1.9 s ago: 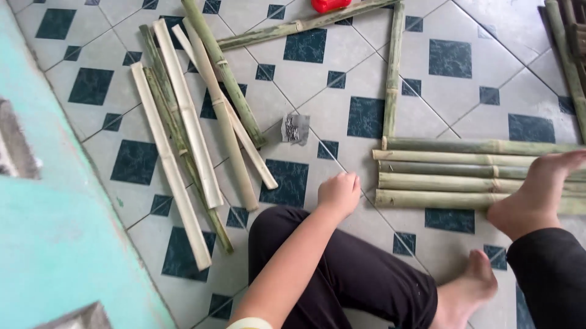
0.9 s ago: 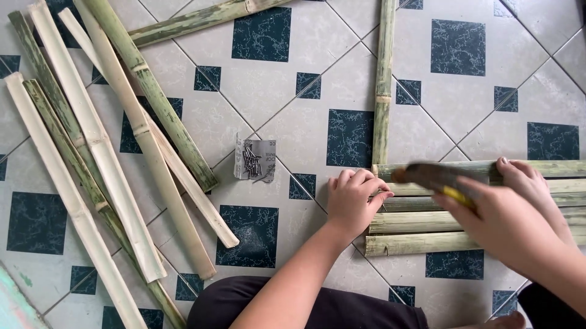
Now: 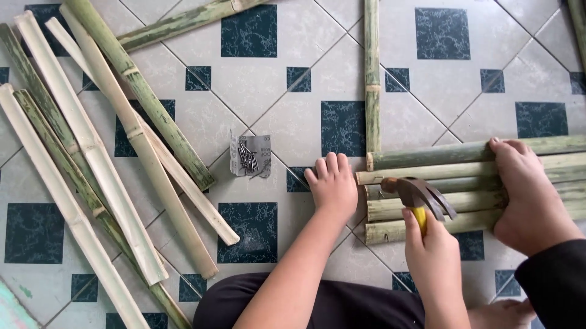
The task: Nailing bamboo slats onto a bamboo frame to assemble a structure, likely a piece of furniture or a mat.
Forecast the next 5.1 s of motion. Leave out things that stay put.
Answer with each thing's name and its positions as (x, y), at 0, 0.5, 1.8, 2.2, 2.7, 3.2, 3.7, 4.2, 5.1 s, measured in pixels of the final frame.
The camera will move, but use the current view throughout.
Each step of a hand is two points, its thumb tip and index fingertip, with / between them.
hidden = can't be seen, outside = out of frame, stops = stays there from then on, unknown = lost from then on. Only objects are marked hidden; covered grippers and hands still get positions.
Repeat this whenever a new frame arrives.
claw hammer with yellow and black handle: (418, 215) (432, 203) (430, 202) (431, 206) (425, 202) (425, 204) (416, 207) (418, 207) (422, 210)
left hand: (349, 166)/(338, 160) (340, 160)/(338, 159) (359, 174)/(354, 171) (354, 180)/(355, 171) (357, 173)/(357, 177) (348, 180)/(353, 178) (347, 184)/(350, 173) (346, 187)/(349, 176) (349, 190)/(350, 182)
right hand: (408, 213)/(412, 231) (423, 209)/(430, 219) (411, 205)/(419, 210) (415, 204)/(421, 216) (410, 200)/(414, 219) (409, 200)/(415, 213) (401, 206)/(409, 221) (406, 204)/(405, 220) (409, 211)/(406, 222)

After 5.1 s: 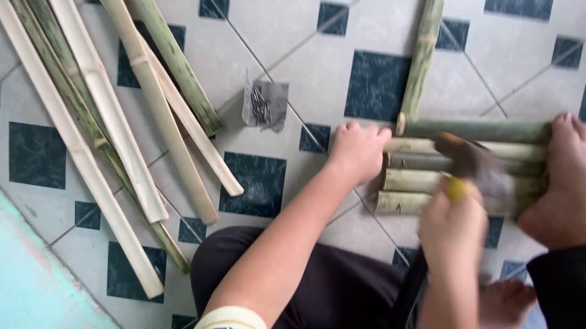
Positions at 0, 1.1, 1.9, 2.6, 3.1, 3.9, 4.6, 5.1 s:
claw hammer with yellow and black handle: (457, 188) (429, 175) (460, 186) (466, 184) (466, 177) (422, 178) (463, 192) (449, 179)
left hand: (373, 149)/(375, 140) (380, 137)/(371, 140) (413, 123)/(417, 100) (407, 129)/(411, 106) (408, 115)/(411, 99) (401, 112)/(408, 100) (397, 109)/(406, 97) (396, 104)/(404, 93)
right hand: (441, 187)/(434, 198) (420, 172)/(411, 189) (448, 182)/(436, 198) (455, 181)/(444, 197) (454, 174)/(444, 190) (417, 187)/(422, 202) (440, 188)/(437, 192) (429, 185)/(436, 183)

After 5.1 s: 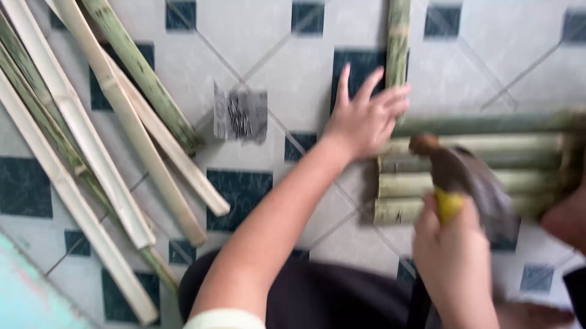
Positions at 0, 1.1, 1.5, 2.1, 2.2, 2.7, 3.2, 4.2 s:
claw hammer with yellow and black handle: (449, 204) (424, 201) (431, 211) (420, 203) (438, 206) (446, 204) (453, 214) (450, 207)
left hand: (390, 121)/(398, 109) (384, 125)/(390, 114) (380, 129)/(388, 117) (379, 127)/(385, 118) (379, 125)/(387, 116) (379, 123)/(387, 111) (381, 126)/(390, 113) (376, 123)/(391, 110)
right hand: (427, 211)/(436, 207) (411, 205)/(418, 189) (416, 208)/(426, 189) (403, 203)/(408, 188) (410, 203)/(414, 191) (417, 199)/(424, 198) (421, 207)/(424, 212) (424, 203)/(427, 210)

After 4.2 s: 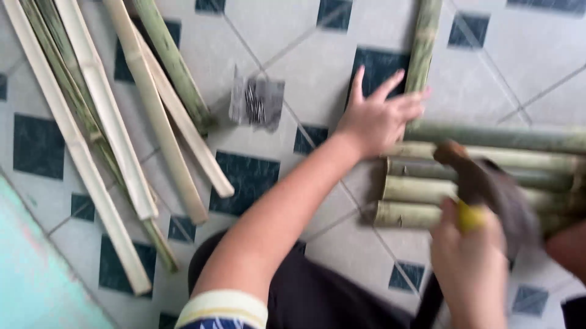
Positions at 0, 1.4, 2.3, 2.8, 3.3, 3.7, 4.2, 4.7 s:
claw hammer with yellow and black handle: (470, 216) (456, 207) (422, 194) (431, 193) (453, 192) (506, 166) (504, 148) (480, 161)
left hand: (399, 125)/(415, 113) (397, 124)/(416, 112) (394, 127)/(415, 111) (396, 123)/(418, 109) (401, 117)/(425, 102) (413, 101)/(427, 101) (412, 115)/(432, 93) (412, 115)/(430, 93)
right hand: (442, 209)/(444, 217) (434, 205)/(438, 209) (425, 202)/(433, 208) (431, 202)/(442, 209) (440, 195)/(446, 215) (491, 168)/(520, 195) (484, 150)/(519, 165) (480, 161)/(517, 173)

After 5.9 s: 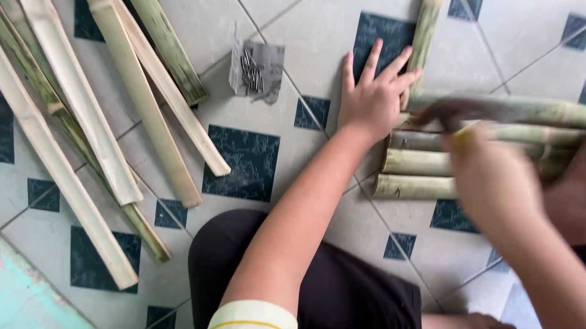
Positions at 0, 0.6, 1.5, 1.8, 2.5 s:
claw hammer with yellow and black handle: (462, 137) (448, 156) (453, 161) (456, 159) (432, 170)
right hand: (472, 134)/(498, 144) (452, 153)/(471, 165) (438, 160)/(448, 169) (440, 157)/(450, 163) (430, 165)/(442, 157)

